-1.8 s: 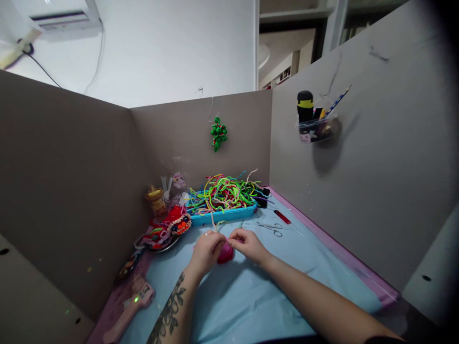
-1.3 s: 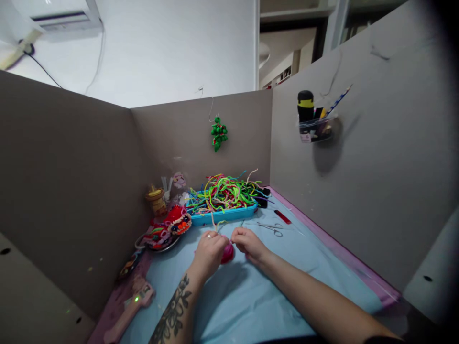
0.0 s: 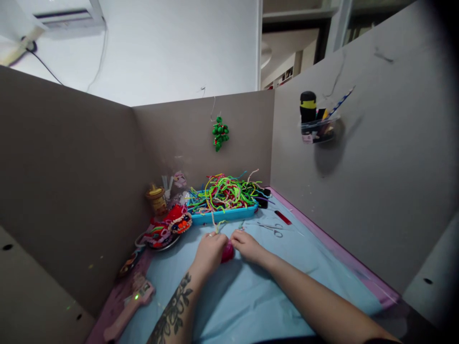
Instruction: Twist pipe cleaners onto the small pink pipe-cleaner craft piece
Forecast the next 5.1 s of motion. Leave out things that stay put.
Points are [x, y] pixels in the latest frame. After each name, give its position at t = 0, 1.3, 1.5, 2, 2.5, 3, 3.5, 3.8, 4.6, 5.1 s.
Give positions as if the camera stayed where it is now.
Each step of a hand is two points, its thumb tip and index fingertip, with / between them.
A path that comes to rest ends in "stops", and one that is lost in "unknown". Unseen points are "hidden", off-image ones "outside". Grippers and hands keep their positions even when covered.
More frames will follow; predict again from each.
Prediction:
pink pipe cleaner: [229, 241] [227, 239] [228, 239] [225, 236] [228, 234] [229, 235] [230, 236] [230, 229] [233, 216] [234, 212]
left hand: [223, 244]/[225, 248] [222, 240]/[225, 244] [223, 241]/[227, 244] [219, 237]/[221, 240] [216, 234]/[217, 238] [227, 238]/[228, 234] [223, 240]/[228, 242] [218, 238]/[220, 228] [220, 238]/[218, 227] [212, 231]/[214, 226]
right hand: [231, 241]/[234, 246] [232, 237]/[233, 243] [231, 238]/[234, 243] [232, 239]/[230, 235] [240, 230]/[240, 235] [233, 235]/[229, 234] [236, 234]/[233, 237] [241, 227]/[238, 229] [254, 215]/[251, 216] [262, 209]/[260, 209]

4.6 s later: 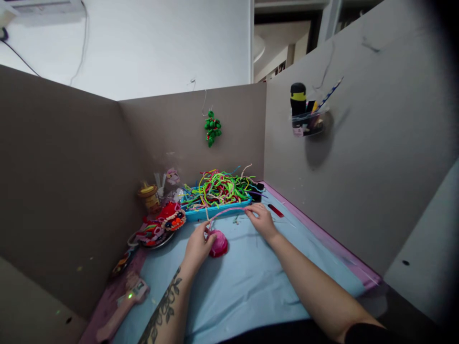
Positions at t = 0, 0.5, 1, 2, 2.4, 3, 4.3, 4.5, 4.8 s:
pink pipe cleaner: [227, 211] [228, 208] [220, 231] [182, 236] [179, 244] stops
thin metal wire: [281, 222] [281, 222] [281, 222] [281, 222] [281, 222] hidden [255, 201] [227, 227] [227, 232]
left hand: [214, 234]/[212, 223] [205, 227]/[207, 222] [216, 233]/[222, 227] [213, 236]/[216, 221] [220, 238]/[224, 231] [223, 238]/[227, 238] [218, 235]/[222, 230] [217, 233]/[221, 232] [222, 237]/[226, 236]
right hand: [247, 210]/[244, 211] [255, 203]/[253, 203] [226, 233]/[221, 230] [228, 230]/[229, 233] [239, 220]/[235, 220] [258, 219]/[257, 219] [258, 205]/[256, 200] [232, 226]/[229, 227] [228, 235]/[229, 233]

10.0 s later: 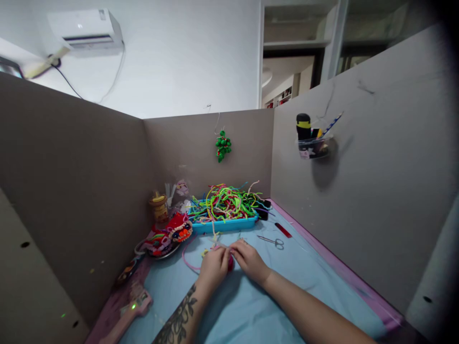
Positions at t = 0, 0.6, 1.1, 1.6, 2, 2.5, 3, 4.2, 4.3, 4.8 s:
right hand: [233, 251]/[228, 252] [234, 251]/[232, 253] [238, 252]/[238, 254] [238, 250]/[239, 254] [237, 250]/[237, 254] [233, 249]/[228, 246] [235, 246]/[232, 247] [234, 248]/[235, 255] [234, 250]/[235, 256] [235, 247]/[237, 251]

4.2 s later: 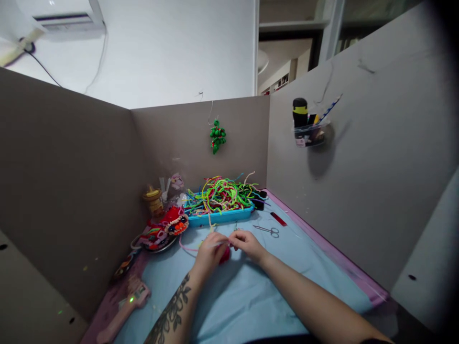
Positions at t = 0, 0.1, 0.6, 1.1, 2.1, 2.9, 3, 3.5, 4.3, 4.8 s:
pink pipe cleaner: [186, 249] [186, 248] [188, 251] [181, 260] [173, 270] [168, 284] [170, 274] [166, 287] [159, 302] [161, 308]
left hand: [227, 244]/[231, 244] [227, 244]/[231, 244] [223, 240]/[226, 240] [227, 239]/[228, 243] [225, 236]/[225, 247] [225, 245]/[230, 244] [225, 244]/[230, 243] [225, 243]/[229, 242] [225, 235]/[223, 252] [226, 246]/[232, 245]
right hand: [229, 240]/[231, 246] [230, 241]/[231, 247] [231, 238]/[233, 241] [232, 235]/[233, 239] [231, 243]/[228, 241] [229, 243]/[232, 250] [229, 242]/[232, 249] [231, 238]/[230, 242] [231, 241]/[227, 238] [228, 242]/[231, 251]

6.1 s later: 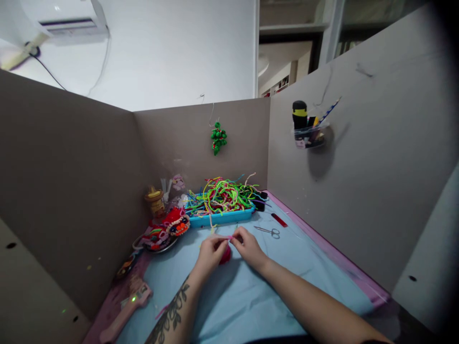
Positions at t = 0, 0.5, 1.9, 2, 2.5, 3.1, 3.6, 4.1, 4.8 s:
left hand: [227, 241]/[231, 240] [226, 237]/[228, 244] [224, 238]/[226, 235] [225, 239]/[227, 235] [228, 240]/[228, 239] [232, 239]/[230, 251] [225, 236]/[224, 250] [226, 241]/[229, 244] [228, 241]/[227, 252]
right hand: [232, 238]/[234, 240] [232, 242]/[231, 241] [232, 235]/[234, 237] [232, 236]/[235, 237] [231, 236]/[236, 238] [238, 237]/[235, 241] [231, 243]/[229, 237] [230, 240]/[228, 246] [230, 243]/[233, 251]

